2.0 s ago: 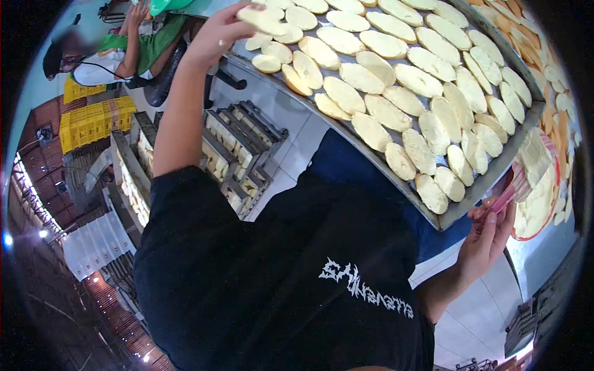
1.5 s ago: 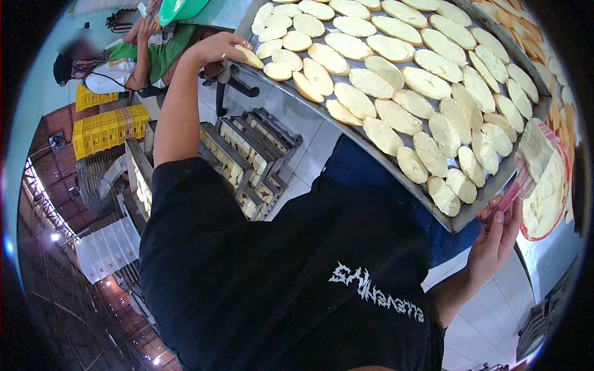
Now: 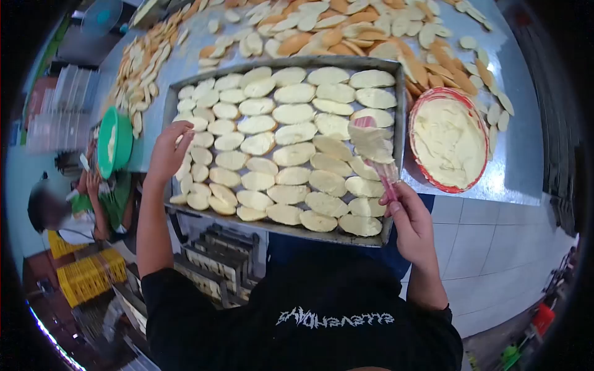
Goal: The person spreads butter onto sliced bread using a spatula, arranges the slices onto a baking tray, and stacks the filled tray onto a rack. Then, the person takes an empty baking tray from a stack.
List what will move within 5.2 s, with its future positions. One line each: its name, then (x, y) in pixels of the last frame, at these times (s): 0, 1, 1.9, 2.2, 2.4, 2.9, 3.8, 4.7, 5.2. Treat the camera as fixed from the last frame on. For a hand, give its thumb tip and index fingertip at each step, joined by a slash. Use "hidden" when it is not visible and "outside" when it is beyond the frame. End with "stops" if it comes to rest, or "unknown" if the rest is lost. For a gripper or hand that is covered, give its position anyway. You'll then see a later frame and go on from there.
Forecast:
pink plastic spatula: (379, 158) (429, 157) (427, 153) (431, 157) (430, 158) (431, 156) (413, 166) (413, 171) (449, 175)
oval bread slices: hidden hidden hidden hidden hidden (311, 4) (399, 192) (386, 190) (373, 175)
left hand: (192, 133)/(190, 129) (327, 13)/(325, 7) (331, 32)/(334, 22) (329, 31)/(328, 20) (323, 33)/(322, 19) (317, 10)/(313, 6) (389, 174)/(413, 148) (368, 185)/(389, 150) (346, 174)/(383, 143)
right hand: (393, 206)/(390, 184) (435, 203)/(434, 181) (430, 199)/(431, 175) (433, 202)/(434, 178) (432, 204)/(434, 180) (434, 202)/(435, 178) (421, 209)/(422, 192) (412, 208)/(403, 205) (433, 211)/(427, 200)

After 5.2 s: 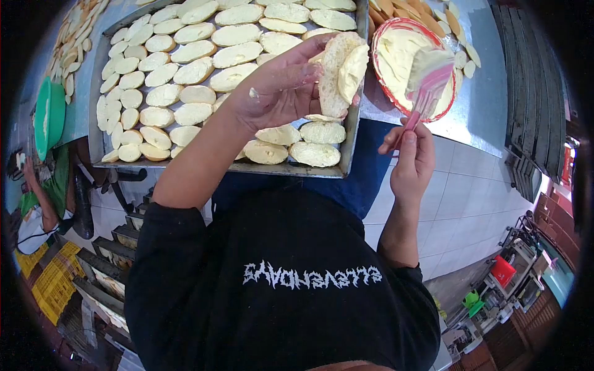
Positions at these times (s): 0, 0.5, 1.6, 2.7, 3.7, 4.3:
pink plastic spatula: (425, 95) (387, 91) (376, 68) (351, 74) (315, 103) (339, 85)
oval bread slices: (342, 74) (344, 92) (343, 92) (332, 65) (296, 58) (325, 59)
left hand: (309, 65)/(351, 44) (328, 72)/(359, 61) (330, 76)/(350, 59) (317, 58)/(336, 45) (273, 45)/(304, 44) (312, 52)/(321, 39)
right hand: (407, 133)/(399, 120) (399, 132)/(400, 113) (392, 122)/(391, 98) (376, 119)/(369, 98) (371, 142)/(365, 120) (372, 141)/(370, 110)

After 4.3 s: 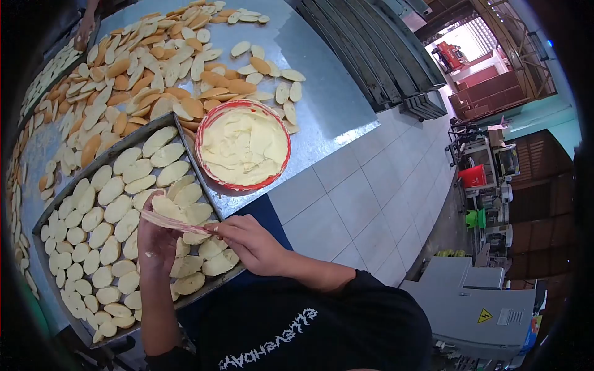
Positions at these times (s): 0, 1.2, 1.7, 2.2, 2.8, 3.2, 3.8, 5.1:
metal baking tray filled with bread slices: (128, 228) (128, 228) (128, 228) (128, 228) (128, 228) (128, 228) (128, 228) (117, 262)
pink plastic spatula: (181, 225) (182, 220) (179, 235) (168, 274) (125, 314) (130, 308) (125, 309) (224, 264)
oval bread slices: (167, 210) (150, 218) (146, 219) (88, 320) outside outside outside hidden
left hand: (153, 218)/(159, 192) (138, 225)/(142, 201) (132, 228)/(136, 205) (93, 330)/(82, 308) outside outside outside outside
right hand: (229, 241)/(209, 226) (228, 240)/(210, 222) (220, 246)/(202, 233) (203, 316)/(186, 299) (184, 366)/(162, 344) (190, 360)/(168, 339) (194, 363)/(169, 344) (286, 303)/(266, 246)

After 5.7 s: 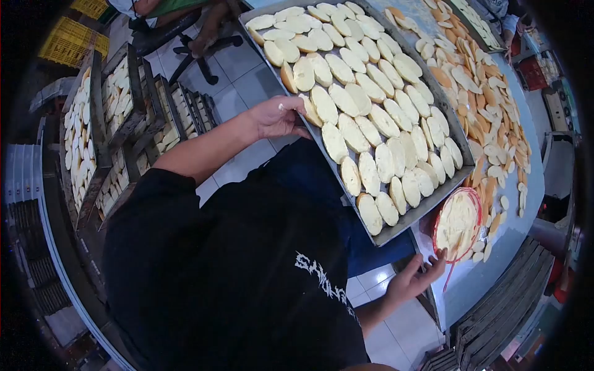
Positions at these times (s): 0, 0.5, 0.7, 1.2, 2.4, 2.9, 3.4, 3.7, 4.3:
metal baking tray filled with bread slices: (362, 109) (359, 100) (354, 84) (331, 94) (88, 116) (98, 104) (437, 163) stops
left hand: (305, 108)/(321, 109) (288, 107)/(306, 105) (276, 113)/(297, 106) (313, 217)/(317, 182) (78, 185)/(79, 173) (70, 196)/(61, 194) (418, 100)/(440, 90) (433, 178)/(446, 172) (420, 182)/(432, 173)
right hand: (422, 257)/(444, 251) (415, 233)/(433, 214) (427, 231)/(441, 210) (442, 191)/(442, 169) (400, 169)/(408, 156) (408, 180)/(420, 169) (424, 236)/(440, 235) (424, 285)/(429, 293) (427, 272)/(432, 280)

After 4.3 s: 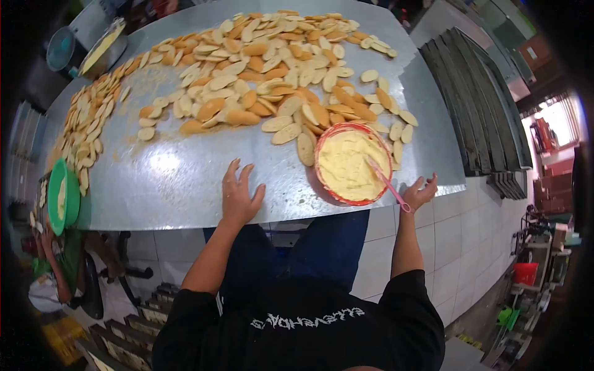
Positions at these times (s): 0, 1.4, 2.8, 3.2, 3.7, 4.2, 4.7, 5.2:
left hand: (260, 186)/(250, 166) (267, 185)/(256, 164) (194, 196)/(180, 185) stops
right hand: (420, 177)/(434, 172) (414, 175)/(426, 167) (411, 174)/(420, 166) (411, 176)/(421, 167) (411, 177)/(415, 169) stops

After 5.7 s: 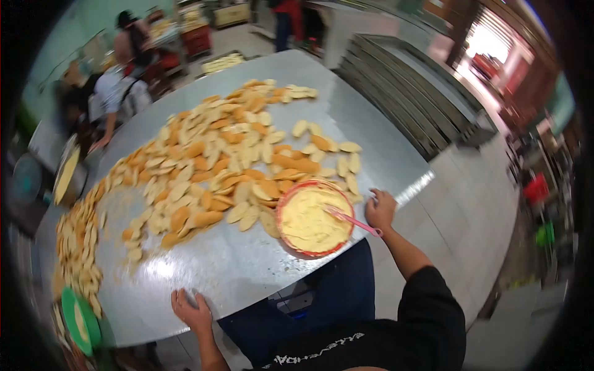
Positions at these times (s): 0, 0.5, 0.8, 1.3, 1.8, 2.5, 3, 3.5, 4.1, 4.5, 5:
empty metal baking tray: (427, 79) (427, 79) (427, 79) (427, 79) (427, 79) (427, 79) (427, 79) (427, 79) (442, 91) (440, 90) (449, 94)
right hand: (373, 200)/(373, 191) (373, 200)/(373, 192) (373, 199)/(372, 192) (372, 200)/(371, 192) (372, 200)/(371, 194) (371, 198)/(371, 195) (382, 196)/(384, 186) (463, 149)/(464, 149) (471, 117)/(466, 125) stops

